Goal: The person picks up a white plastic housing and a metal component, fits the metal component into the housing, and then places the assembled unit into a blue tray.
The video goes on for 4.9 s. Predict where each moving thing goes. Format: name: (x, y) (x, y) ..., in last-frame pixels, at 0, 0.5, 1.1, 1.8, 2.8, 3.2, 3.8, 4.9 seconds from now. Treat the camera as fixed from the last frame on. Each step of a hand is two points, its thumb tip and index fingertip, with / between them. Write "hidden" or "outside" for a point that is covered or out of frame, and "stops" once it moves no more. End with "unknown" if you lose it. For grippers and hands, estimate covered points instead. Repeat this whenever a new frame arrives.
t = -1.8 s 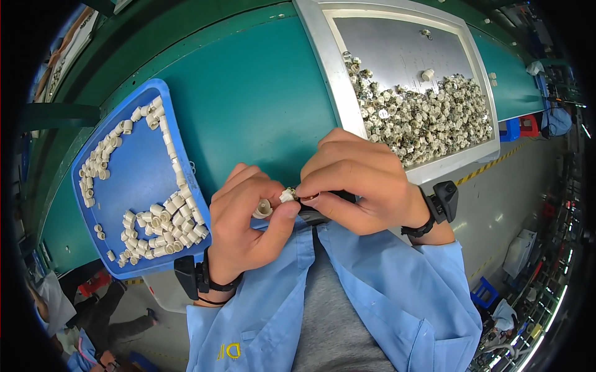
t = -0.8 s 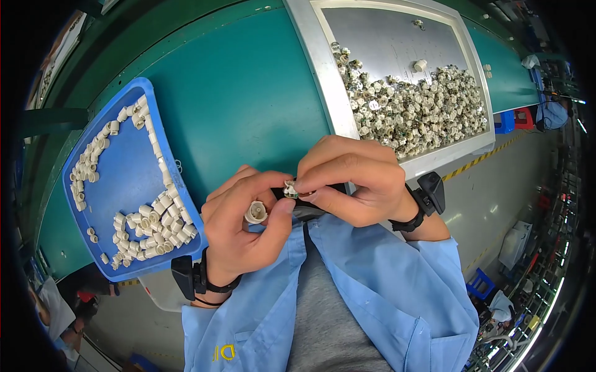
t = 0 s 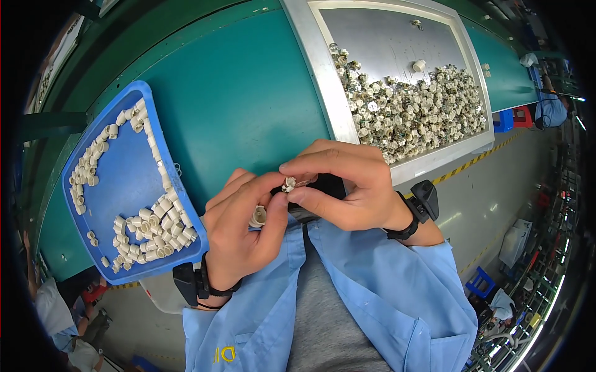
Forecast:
white plastic housing: (258, 217) (257, 205) (249, 197) (262, 198) (266, 204) (279, 192) (281, 215) (289, 197)
metal and plastic insert component: (291, 184) (297, 184) (287, 188) (274, 199) (287, 207) (287, 190) (298, 213) (291, 188)
left hand: (280, 194)/(281, 176) (274, 204)/(269, 179) (240, 191)/(260, 181) (248, 190)/(258, 182) (266, 206)/(266, 187) (266, 185)/(273, 172) (286, 228)/(289, 193) (276, 207)/(290, 195)
right hand: (297, 192)/(287, 169) (302, 193)/(296, 175) (292, 196)/(289, 176) (281, 209)/(280, 191) (292, 219)/(292, 200) (293, 197)/(289, 182) (308, 225)/(303, 204) (298, 193)/(300, 164)

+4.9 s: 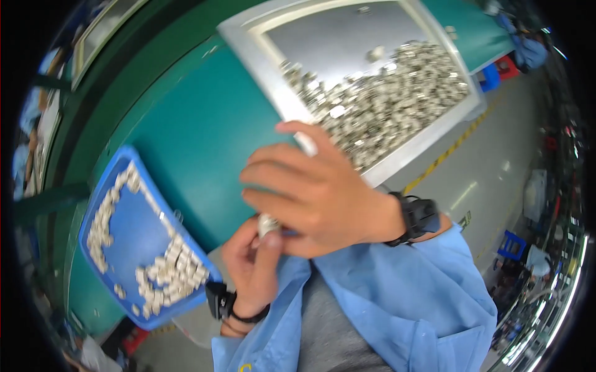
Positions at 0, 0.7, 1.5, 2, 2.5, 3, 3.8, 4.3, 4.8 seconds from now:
white plastic housing: (268, 226) (252, 216) (272, 240) (267, 252) (267, 237) (265, 230) (267, 228) (267, 226) (279, 262)
metal and plastic insert component: (268, 218) (268, 222) (267, 228) (261, 241) (262, 231) (260, 224) (262, 224) (262, 222) (279, 260)
left hand: (261, 237)/(274, 222) (251, 212)/(265, 223) (252, 248)/(298, 238) (244, 259)/(289, 247) (261, 238)/(282, 234) (256, 230)/(276, 231) (259, 230)/(276, 229) (262, 228)/(277, 225) (279, 269)/(280, 250)
right hand: (274, 221)/(265, 196) (262, 220)/(266, 205) (269, 231)/(245, 212) (266, 250)/(248, 229) (279, 247)/(264, 226) (273, 236)/(262, 215) (272, 236)/(262, 215) (272, 233)/(261, 213) (301, 264)/(277, 244)

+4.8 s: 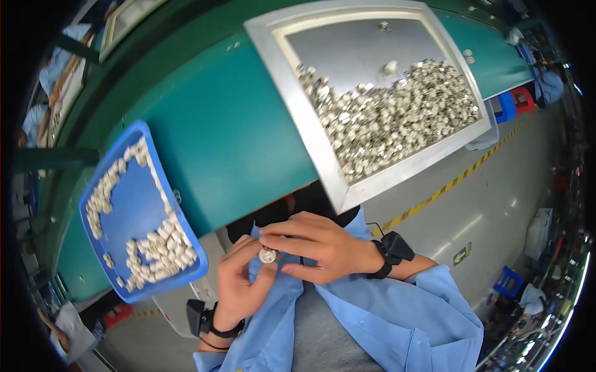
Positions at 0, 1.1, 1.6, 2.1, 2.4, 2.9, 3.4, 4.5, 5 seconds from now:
white plastic housing: (267, 256) outside outside hidden hidden hidden hidden hidden hidden
metal and plastic insert component: (267, 254) outside outside hidden hidden hidden hidden hidden hidden
white socket with metal insert and disc: hidden (384, 60) (355, 124) (319, 203) (319, 208) (310, 210) (307, 223) (265, 220) (266, 219)
left hand: (266, 263)/(270, 245) outside (344, 150)/(333, 105) (321, 219)/(292, 189) (326, 220)/(294, 201) (298, 229)/(332, 220) (304, 249)/(328, 232) (264, 221)/(276, 218) (264, 219)/(276, 222)
right hand: (289, 262)/(268, 237) (388, 70)/(387, 58) (367, 138)/(361, 99) (335, 219)/(321, 169) (332, 227)/(312, 178) (321, 222)/(303, 188) (317, 234)/(302, 185) (273, 228)/(272, 215) (274, 227)/(274, 216)

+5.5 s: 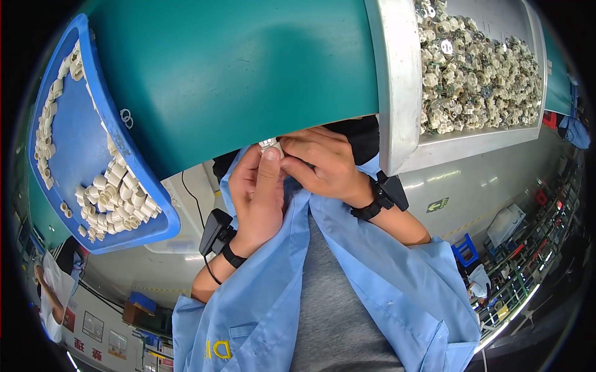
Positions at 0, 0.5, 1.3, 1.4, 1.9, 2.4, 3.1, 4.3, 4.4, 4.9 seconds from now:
white socket with metal insert and disc: (270, 147) (269, 155) (307, 278) (310, 281) (313, 273) (317, 277) (330, 277) (316, 286) (315, 286) (312, 280)
left hand: (267, 150)/(287, 146) (263, 162)/(281, 154) (304, 296)/(324, 253) (307, 297)/(327, 256) (311, 291)/(327, 255) (317, 290)/(331, 252) (334, 290)/(330, 265) (312, 302)/(309, 284) (312, 302)/(309, 284) (314, 295)/(303, 282)
right hand: (278, 160)/(283, 146) (278, 167)/(282, 150) (304, 286)/(308, 271) (308, 289)/(308, 280) (314, 290)/(324, 284) (321, 293)/(304, 277) (345, 303)/(336, 277) (331, 296)/(336, 283) (333, 294)/(338, 282) (334, 284)/(338, 281)

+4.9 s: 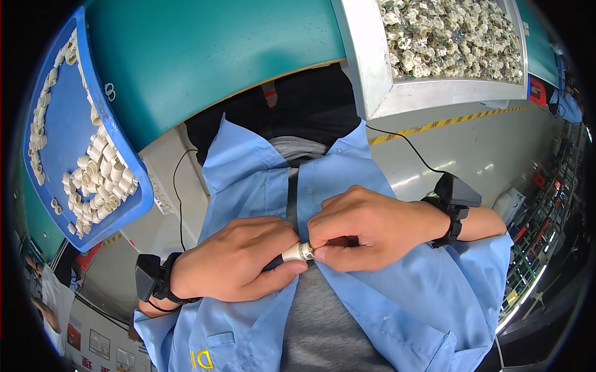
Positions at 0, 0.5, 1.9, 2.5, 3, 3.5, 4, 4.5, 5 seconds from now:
white socket with metal insert and disc: (298, 253) (300, 257) (284, 237) (276, 242) (279, 248) (276, 236) (273, 228) (268, 226) (264, 224)
left hand: (302, 271)/(288, 256) (302, 275)/(288, 260) (295, 257)/(278, 235) (292, 246)/(266, 226) (299, 256)/(269, 233) (296, 246)/(271, 227) (292, 235)/(266, 215) (291, 235)/(263, 214) (281, 243)/(264, 226)
right hand: (325, 257)/(328, 253) (324, 256)/(334, 256) (301, 245)/(292, 220) (300, 241)/(303, 229) (299, 258)/(295, 234) (299, 242)/(294, 220) (292, 232)/(287, 210) (287, 229)/(282, 206) (299, 234)/(275, 203)

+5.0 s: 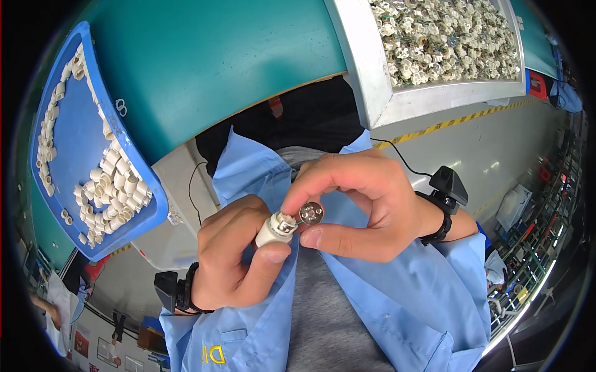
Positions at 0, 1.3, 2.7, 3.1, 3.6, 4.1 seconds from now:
white socket with metal insert and disc: (277, 230) (289, 232) (265, 195) (265, 194) (264, 194) (267, 188)
left hand: (293, 247)/(276, 232) (290, 248)/(303, 221) (276, 215)/(274, 195) (272, 212)/(275, 194) (248, 200)/(287, 188) (252, 204)/(287, 184)
right hand: (310, 238)/(287, 210) (280, 230)/(269, 200) (267, 203)/(272, 167) (264, 200)/(273, 173) (267, 190)/(266, 161) (274, 189)/(269, 159)

